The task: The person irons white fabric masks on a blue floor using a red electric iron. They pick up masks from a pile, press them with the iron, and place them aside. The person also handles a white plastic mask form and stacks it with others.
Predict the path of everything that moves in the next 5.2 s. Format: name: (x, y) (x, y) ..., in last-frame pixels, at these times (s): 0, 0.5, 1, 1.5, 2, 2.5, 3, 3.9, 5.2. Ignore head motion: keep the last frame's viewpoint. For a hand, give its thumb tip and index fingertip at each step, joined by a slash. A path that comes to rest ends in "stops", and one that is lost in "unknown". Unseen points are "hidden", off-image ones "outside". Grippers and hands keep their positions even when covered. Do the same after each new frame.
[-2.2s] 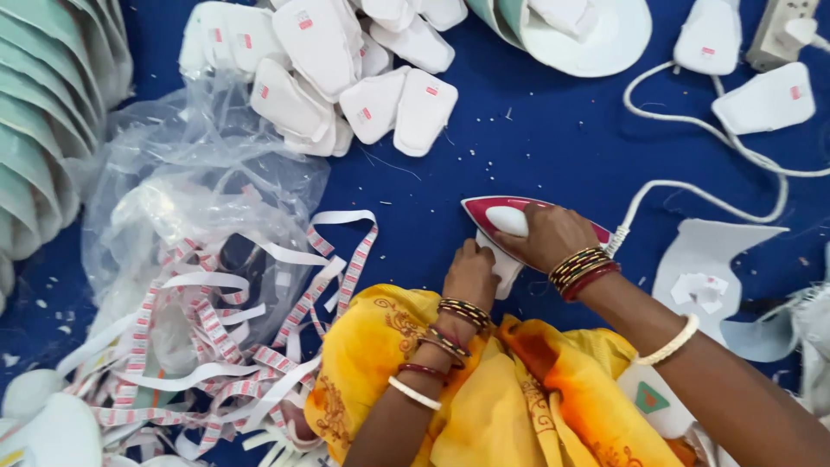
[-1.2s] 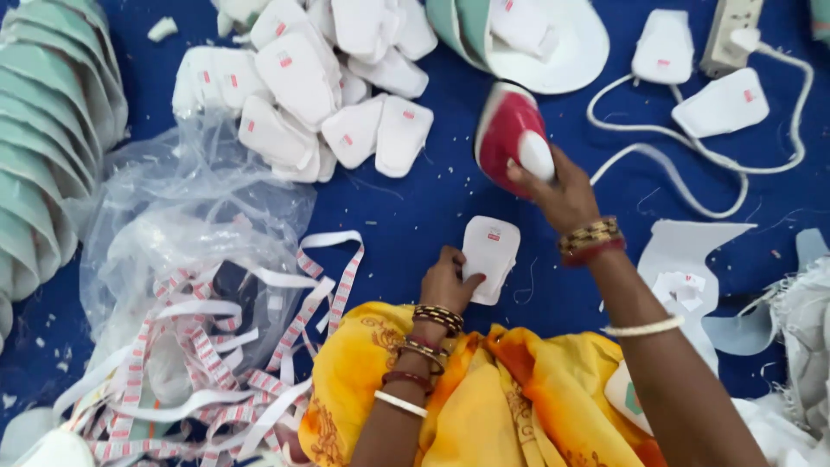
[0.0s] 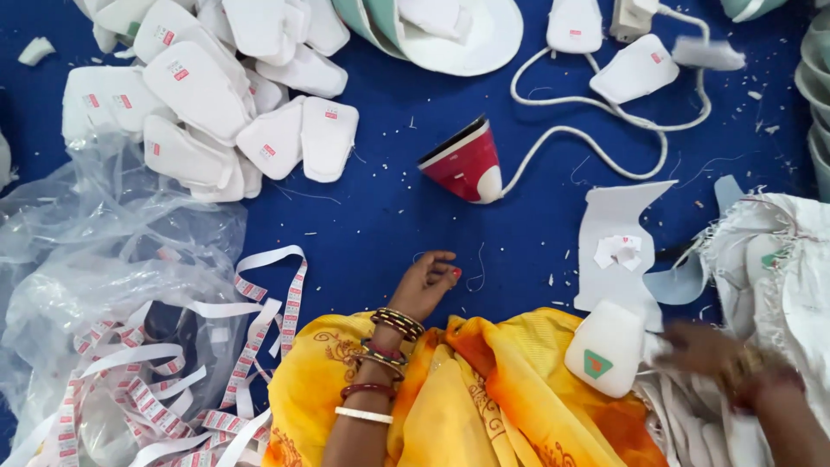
red electric iron: (467, 165) (467, 165) (467, 165) (467, 165) (467, 165) (467, 165) (452, 158) (447, 227) (472, 157)
white fabric pad: (606, 348) (598, 300) (435, 255) (431, 247) (425, 241) (422, 241) (427, 239) (426, 251) (444, 260)
small red and white label: hidden hidden hidden (564, 249) (443, 228) stops
left hand: (456, 276)/(453, 258) (459, 277)/(460, 274) (423, 268)/(401, 238) (431, 281)/(424, 253) (433, 276)/(424, 246) (432, 276)/(427, 233) (431, 276)/(425, 233) (427, 276)/(427, 264) (442, 279)/(427, 276)
right hand: (654, 358)/(662, 336) (593, 316)/(619, 301) (590, 261)/(591, 254) (570, 248)/(569, 243) (447, 231)/(447, 226) (439, 233)/(448, 231) (444, 173)/(468, 158) (416, 238)/(451, 220) (465, 193)/(481, 162)

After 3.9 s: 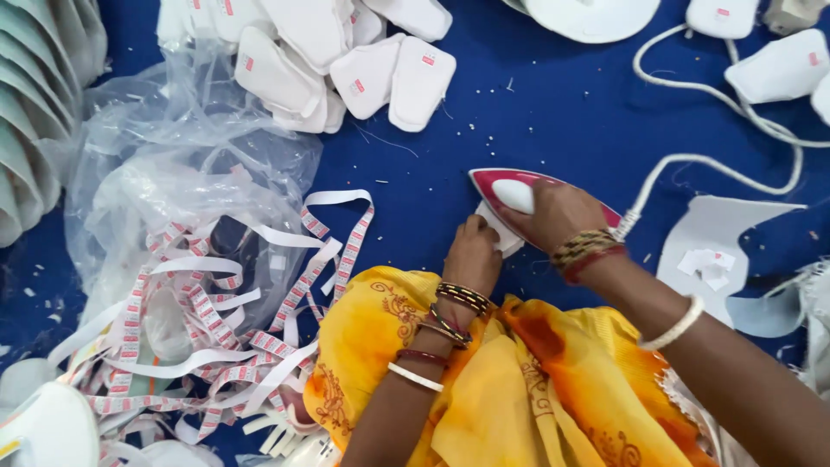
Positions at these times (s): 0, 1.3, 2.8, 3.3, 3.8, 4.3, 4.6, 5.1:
red electric iron: (532, 205) (580, 135) (582, 146) stops
white fabric pad: (501, 226) (514, 238) hidden hidden hidden hidden hidden hidden
white fabric pad: hidden hidden (792, 428) (499, 221) (401, 162) (524, 236) (507, 217) (502, 212)
small red and white label: hidden hidden hidden hidden hidden (670, 260) (535, 233) (516, 206)
left hand: (494, 251)/(497, 239) (510, 258)/(494, 251) (547, 277)/(545, 253) (494, 235)/(465, 194) (407, 187)/(372, 172) (507, 249)/(491, 211) (509, 251)/(505, 223) (508, 250)/(510, 210)
right hand: (499, 208)/(539, 199) (568, 173)/(590, 143) (772, 395)/(774, 360) (588, 296)/(582, 280) (683, 295)/(685, 292) (665, 264)/(671, 263) (542, 233)/(542, 229) (517, 210)/(528, 204)

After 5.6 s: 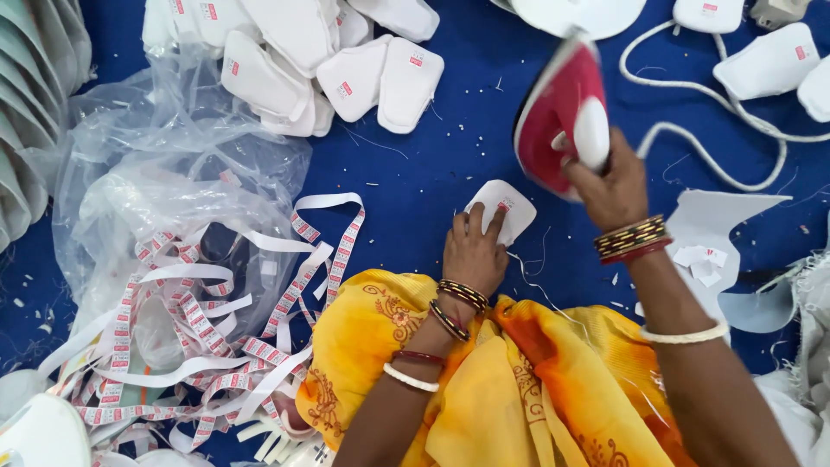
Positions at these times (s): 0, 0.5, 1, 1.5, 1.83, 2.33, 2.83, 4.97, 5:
red electric iron: (562, 119) (540, 192) (529, 209) (521, 208) (515, 175) (589, 155) (636, 154) stops
white fabric pad: (502, 211) (495, 211) (491, 231) (481, 236) (488, 234) (533, 281) (533, 314) hidden hidden
bunch of white fabric pads: hidden hidden hidden hidden hidden hidden hidden (829, 12) outside
small red and white label: (507, 202) (507, 202) (507, 202) (507, 202) (507, 202) (572, 282) (570, 310) hidden hidden
left hand: (500, 248)/(500, 207) (500, 249)/(499, 208) (496, 251)/(472, 214) (486, 254)/(453, 224) (483, 259)/(456, 231) (508, 282)/(510, 262) (516, 312)/(525, 296) unknown
right hand: (567, 160)/(587, 134) (509, 194)/(548, 185) (494, 214)/(531, 203) (492, 210)/(519, 188) (492, 180)/(529, 171) (572, 198)/(590, 177) outside/(817, 51) outside outside

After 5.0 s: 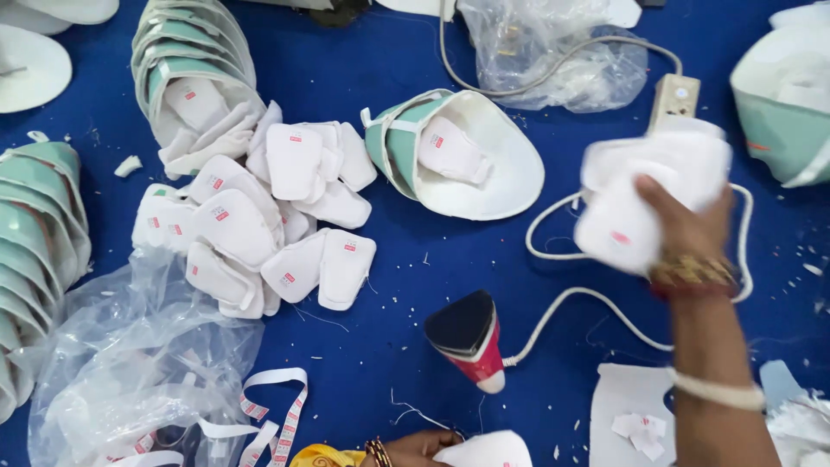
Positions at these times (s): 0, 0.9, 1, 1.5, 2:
bunch of white fabric pads: (651, 192) (812, 326) outside (805, 318) (805, 318)
right hand: (636, 186)/(684, 160) (823, 323)/outside outside outside outside

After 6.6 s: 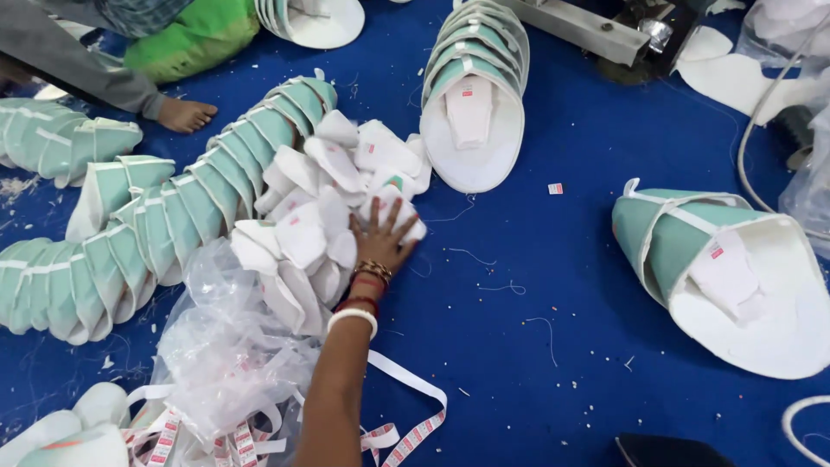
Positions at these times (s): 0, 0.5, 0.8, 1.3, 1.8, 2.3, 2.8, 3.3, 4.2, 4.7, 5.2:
bunch of white fabric pads: hidden hidden hidden (675, 367) (715, 253) (743, 330) stops
pile of white fabric pads: (331, 208) (333, 257) stops
small stack of green and white forms: (720, 279) (720, 279) (720, 279) (720, 279) (809, 190) (808, 189) (808, 189) hidden hidden hidden hidden
left hand: (418, 245)/(418, 217) (495, 298)/(492, 259) (441, 279)/(433, 249) (497, 411)/(504, 383) (489, 408)/(495, 385) (502, 416)/(511, 396) outside outside outside outside/(551, 464) outside

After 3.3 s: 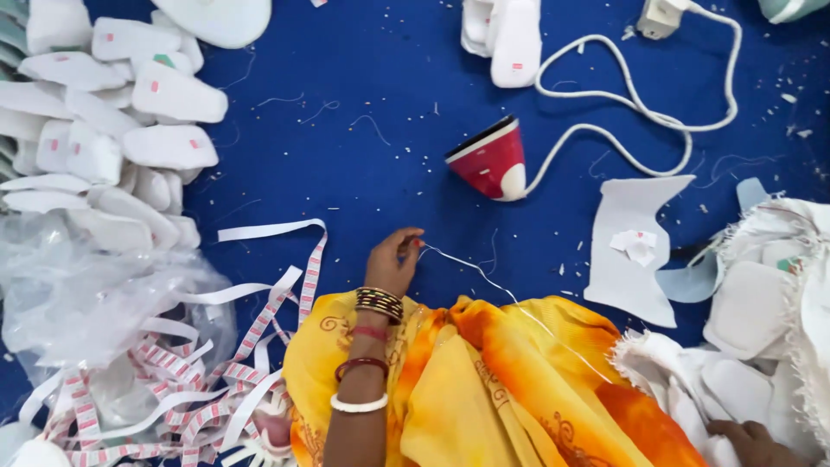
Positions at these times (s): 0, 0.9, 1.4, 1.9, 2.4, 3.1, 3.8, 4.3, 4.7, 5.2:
red electric iron: (490, 161) (490, 161) (490, 161) (490, 161) (490, 161) (490, 161) (472, 172) (470, 201) (462, 222) (476, 228)
white fabric pad: hidden (472, 274) (452, 235) (451, 231) (455, 233) (445, 228) (451, 226) (448, 234) (441, 244) (442, 244)
small red and white label: hidden hidden hidden (632, 241) (507, 241) (478, 231) (452, 222) hidden hidden hidden
left hand: (415, 242)/(420, 231) (449, 289)/(447, 257) (443, 244)/(427, 220) (448, 258)/(438, 233) (454, 264)/(450, 243) (448, 261)/(451, 224) (448, 260)/(449, 222) (450, 263)/(440, 225) (452, 263)/(420, 228) (455, 262)/(416, 233)
right hand: (721, 455)/(710, 419) (534, 307)/(549, 250) (702, 360)/(700, 354) (639, 256)/(639, 243) (507, 242)/(518, 245) (460, 220)/(462, 212) (463, 172)/(489, 160) (443, 201)/(479, 192) (436, 227)/(468, 214) (448, 235)/(477, 219)

